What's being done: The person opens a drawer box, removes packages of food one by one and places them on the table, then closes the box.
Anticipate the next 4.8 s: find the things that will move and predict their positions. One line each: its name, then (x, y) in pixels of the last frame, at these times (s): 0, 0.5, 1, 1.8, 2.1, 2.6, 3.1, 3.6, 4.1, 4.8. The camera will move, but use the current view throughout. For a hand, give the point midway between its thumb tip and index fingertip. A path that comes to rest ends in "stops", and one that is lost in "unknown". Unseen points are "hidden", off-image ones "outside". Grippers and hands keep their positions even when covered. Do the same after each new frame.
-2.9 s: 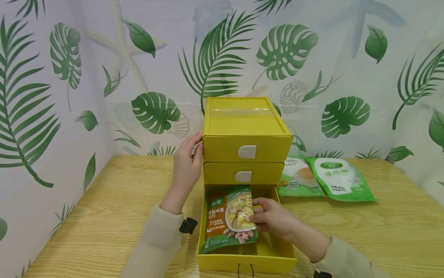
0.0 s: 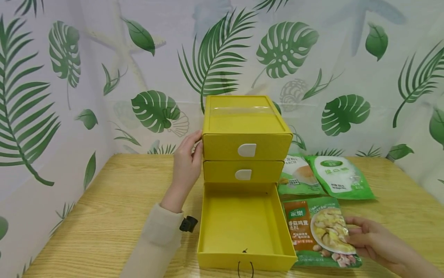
yellow drawer with black loop handle: (245, 233) (245, 233) (245, 233) (245, 233) (245, 233) (245, 233) (245, 233) (245, 233) (247, 232) (246, 219)
right hand: (335, 223) (335, 221) (336, 219) (307, 194) (304, 186) (296, 197) (271, 254) unknown

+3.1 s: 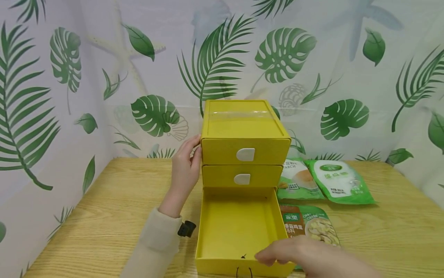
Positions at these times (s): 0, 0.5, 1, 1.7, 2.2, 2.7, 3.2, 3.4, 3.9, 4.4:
yellow drawer with black loop handle: (243, 238) (243, 238) (242, 237) (242, 224) (238, 213) (236, 208) (237, 202) (237, 200) (237, 198) (237, 196)

